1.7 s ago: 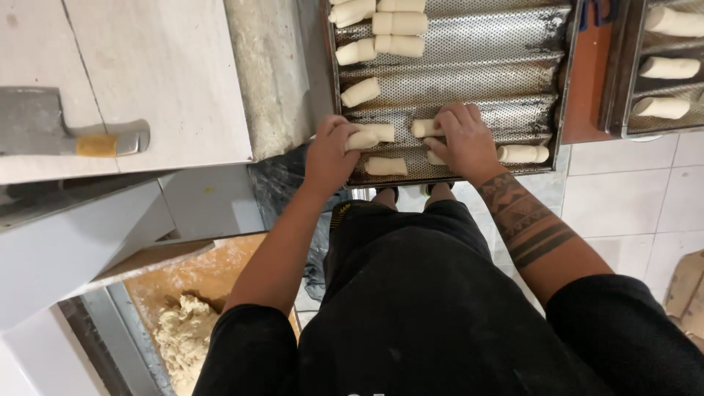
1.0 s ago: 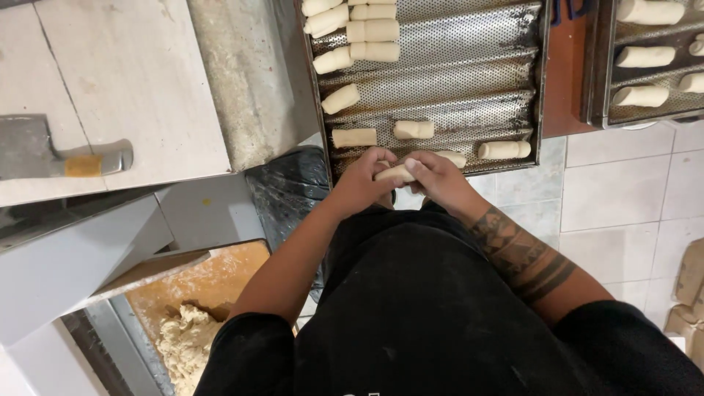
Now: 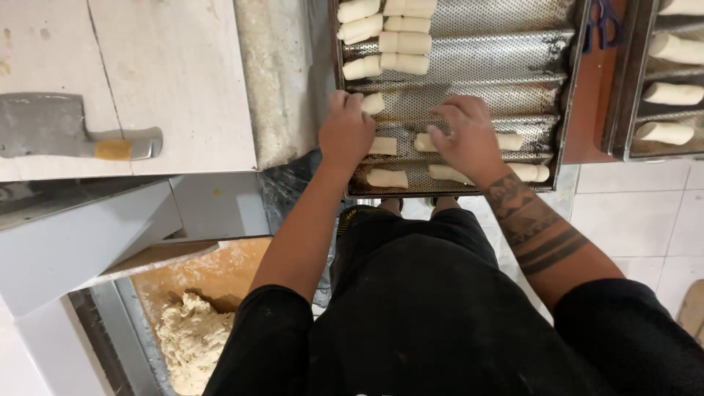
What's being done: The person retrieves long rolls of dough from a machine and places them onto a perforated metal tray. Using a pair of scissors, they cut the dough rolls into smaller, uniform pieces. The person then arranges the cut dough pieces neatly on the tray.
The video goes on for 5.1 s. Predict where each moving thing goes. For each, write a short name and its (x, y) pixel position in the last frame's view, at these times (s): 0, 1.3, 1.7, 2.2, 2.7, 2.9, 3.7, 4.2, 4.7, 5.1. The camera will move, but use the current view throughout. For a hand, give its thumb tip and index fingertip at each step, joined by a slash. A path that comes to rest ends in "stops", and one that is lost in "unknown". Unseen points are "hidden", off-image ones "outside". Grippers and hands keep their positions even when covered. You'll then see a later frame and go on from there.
cut dough piece: (362, 68) (388, 86) (342, 163) (388, 147) (386, 93) (379, 72) (363, 68) stops
cut dough piece: (404, 64) (410, 89) (362, 172) (416, 147) (480, 103) (487, 101) (487, 93) stops
cut dough piece: (405, 43) (428, 69) (422, 121) (421, 104) stops
cut dough piece: (410, 7) (410, 7) (410, 7) (410, 7) (410, 7) (410, 7) (406, 10) (412, 108) (419, 64) (424, 63)
cut dough piece: (407, 24) (407, 24) (407, 24) (407, 24) (407, 24) (407, 24) (397, 24) (400, 142) (399, 139) (417, 111)
cut dough piece: (357, 10) (357, 10) (357, 10) (357, 10) (357, 10) (357, 10) (366, 8) (383, 139) (382, 139) (396, 137)
cut dough piece: (360, 29) (360, 29) (360, 29) (360, 29) (360, 29) (360, 29) (350, 12) (361, 141) (359, 140) (373, 133)
left hand: (360, 111)/(359, 97) (397, 96)/(389, 76) (359, 166)/(346, 153) (400, 151)/(398, 144) (386, 100)/(381, 81) (373, 68)/(376, 60) (367, 27)/(357, 11) (384, 148)/(386, 135) (381, 148)/(387, 134) (398, 145)/(399, 126)
right hand: (434, 127)/(434, 112) (416, 90)/(437, 67) (425, 136)/(430, 116) (414, 166)/(422, 136) (486, 115)/(491, 90) (493, 120)/(502, 96) (404, 48)/(423, 13) (409, 131)/(416, 117) (429, 74)/(437, 58) (418, 120)/(419, 95)

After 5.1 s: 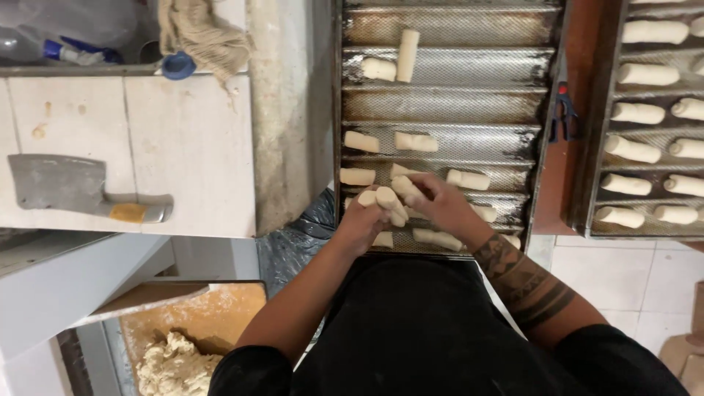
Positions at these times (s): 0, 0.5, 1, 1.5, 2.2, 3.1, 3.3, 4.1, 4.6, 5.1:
cut dough piece: (469, 179) (469, 179) (469, 179) (469, 179) (469, 179) (469, 179) (483, 181) (464, 181) stops
cut dough piece: (405, 172) (405, 172) (405, 172) (405, 172) hidden (421, 180) (410, 179) stops
cut dough piece: (407, 190) (459, 142) (471, 145) stops
cut dough piece: (388, 202) (409, 193) (452, 173) (378, 121) (376, 111) stops
cut dough piece: (367, 198) (389, 193) (402, 196) (370, 221) (372, 204) (530, 203) (531, 201) (507, 182) (508, 181) (516, 181)
left hand: (389, 212)/(391, 193) (413, 203)/(406, 185) (414, 193)/(415, 191) (380, 216)/(382, 211) (378, 203)/(372, 192) (411, 190)/(419, 173) (453, 183)/(466, 174) (439, 172)/(445, 159) (357, 114)/(362, 103) (381, 90)/(379, 73)
right hand: (407, 199)/(410, 174) (465, 149)/(470, 136) (442, 192)/(441, 173) (375, 129)/(386, 110) (386, 188)/(389, 173) (522, 208)/(534, 199) (526, 203)/(539, 196) (514, 185)/(519, 173) (512, 189)/(514, 178) (531, 189)/(527, 183)

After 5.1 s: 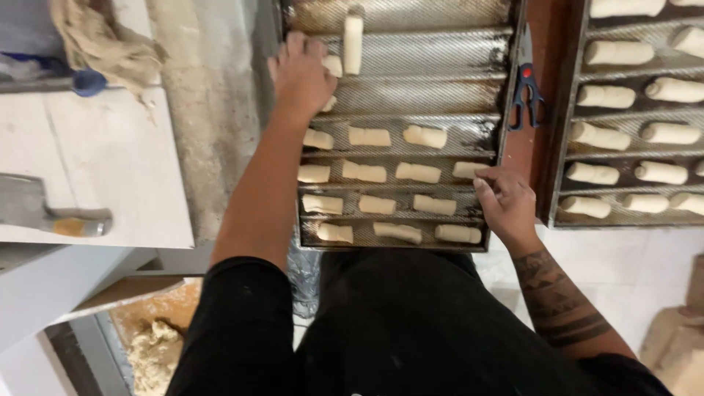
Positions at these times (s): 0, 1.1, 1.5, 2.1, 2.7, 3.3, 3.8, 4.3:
perforated metal tray: (401, 110) (401, 110) (401, 110) (401, 110) (401, 110) (392, 126) (544, 92) outside
cut dough piece: (331, 66) (474, 140) stops
longer dough piece: (353, 44) (351, 31) (370, 77) (381, 105) (367, 94) stops
left hand: (325, 80)/(322, 62) (381, 48)/(367, 26) (367, 96)/(366, 78) (373, 95)/(375, 98) (322, 226)/(300, 205) (277, 203)/(279, 207) (401, 219)/(392, 222) (553, 178)/(553, 205)
right hand: (480, 183)/(479, 176) (521, 188)/(517, 189) (513, 187)/(507, 187) (501, 185)/(494, 182) (493, 245)/(501, 234) (504, 236)/(486, 253) (670, 233)/(635, 242) outside

